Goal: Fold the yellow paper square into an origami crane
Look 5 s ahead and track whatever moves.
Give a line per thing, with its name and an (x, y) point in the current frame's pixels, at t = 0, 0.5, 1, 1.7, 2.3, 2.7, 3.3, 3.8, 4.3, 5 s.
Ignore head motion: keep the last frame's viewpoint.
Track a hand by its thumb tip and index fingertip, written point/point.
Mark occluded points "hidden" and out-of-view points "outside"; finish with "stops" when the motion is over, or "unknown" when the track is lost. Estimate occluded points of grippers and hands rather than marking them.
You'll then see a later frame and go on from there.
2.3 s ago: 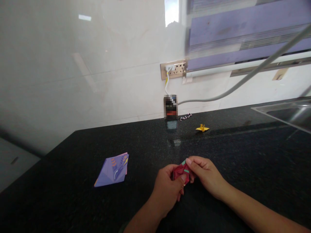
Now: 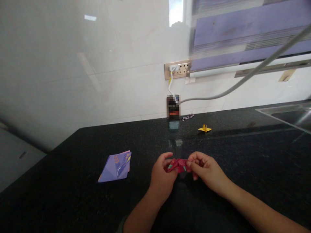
red patterned origami paper: (180, 166) (178, 167) (181, 172) (178, 168) (182, 173) (182, 172) (182, 175) (179, 173) (184, 169) (188, 175)
left hand: (180, 169)/(174, 155) (175, 159)/(179, 162) (181, 166)/(180, 167) (176, 163)/(177, 165) (180, 166)/(179, 166) (179, 164)/(181, 166) (179, 161)/(180, 169) (176, 160)/(179, 164) (181, 164)/(181, 171) (190, 168)/(188, 166)
right hand: (186, 163)/(188, 166) (187, 160)/(189, 171) (186, 163)/(186, 171) (184, 173)/(182, 172) (182, 165)/(183, 171) (183, 165)/(185, 171) (183, 164)/(186, 175) (183, 172)/(188, 180) (189, 166)/(190, 171) (186, 163)/(188, 167)

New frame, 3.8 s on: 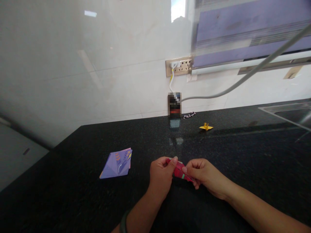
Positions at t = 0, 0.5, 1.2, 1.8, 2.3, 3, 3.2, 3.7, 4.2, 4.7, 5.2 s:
red patterned origami paper: (180, 170) (185, 166) (189, 172) (189, 172) (188, 170) (191, 172) (190, 171) (188, 167) (188, 166) (200, 147) (181, 166)
left hand: (177, 157)/(180, 162) (182, 161)/(182, 168) (192, 166)/(189, 163) (190, 168)/(191, 171) (190, 166)/(189, 167) (195, 169)/(187, 167) (194, 170)/(186, 167) (191, 169)/(185, 163) (192, 171)/(184, 159) (185, 165)/(188, 173) (179, 159)/(186, 163)
right hand: (184, 169)/(189, 177) (190, 164)/(191, 168) (188, 160)/(189, 164) (191, 159)/(189, 163) (191, 156)/(189, 162) (189, 158)/(190, 169) (193, 151)/(187, 164) (190, 156)/(192, 165) (188, 164)/(186, 164) (202, 151)/(199, 151) (196, 173)/(183, 166)

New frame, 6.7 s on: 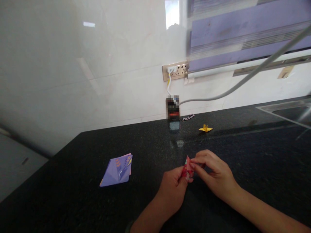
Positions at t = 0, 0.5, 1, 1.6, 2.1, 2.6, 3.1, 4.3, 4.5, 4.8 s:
red patterned origami paper: (188, 170) (183, 167) (186, 167) (183, 170) (183, 166) (184, 166) (186, 170) (188, 177) (189, 179) (188, 172)
left hand: (189, 173)/(197, 171) (188, 170)/(192, 167) (191, 172)/(195, 167) (188, 169)/(191, 165) (182, 169)/(187, 163) (176, 161)/(188, 167) (179, 161)/(191, 167) (185, 167)/(192, 173) (187, 170)/(193, 175) (181, 164)/(188, 164)
right hand: (196, 164)/(191, 164) (197, 171)/(193, 174) (194, 171)/(187, 171) (192, 181)/(183, 177) (192, 181)/(180, 176) (191, 180)/(181, 170) (189, 182)/(181, 177) (190, 166)/(191, 175) (189, 165)/(187, 170) (191, 160)/(191, 165)

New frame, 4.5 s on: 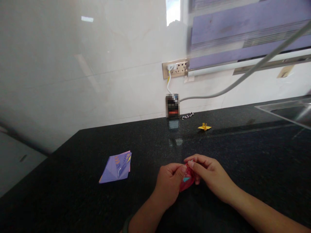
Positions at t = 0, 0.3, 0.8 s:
red patterned origami paper: (188, 176) (186, 169) (183, 165)
left hand: (186, 167)/(192, 172) (180, 161)/(186, 161) (177, 164)/(178, 160)

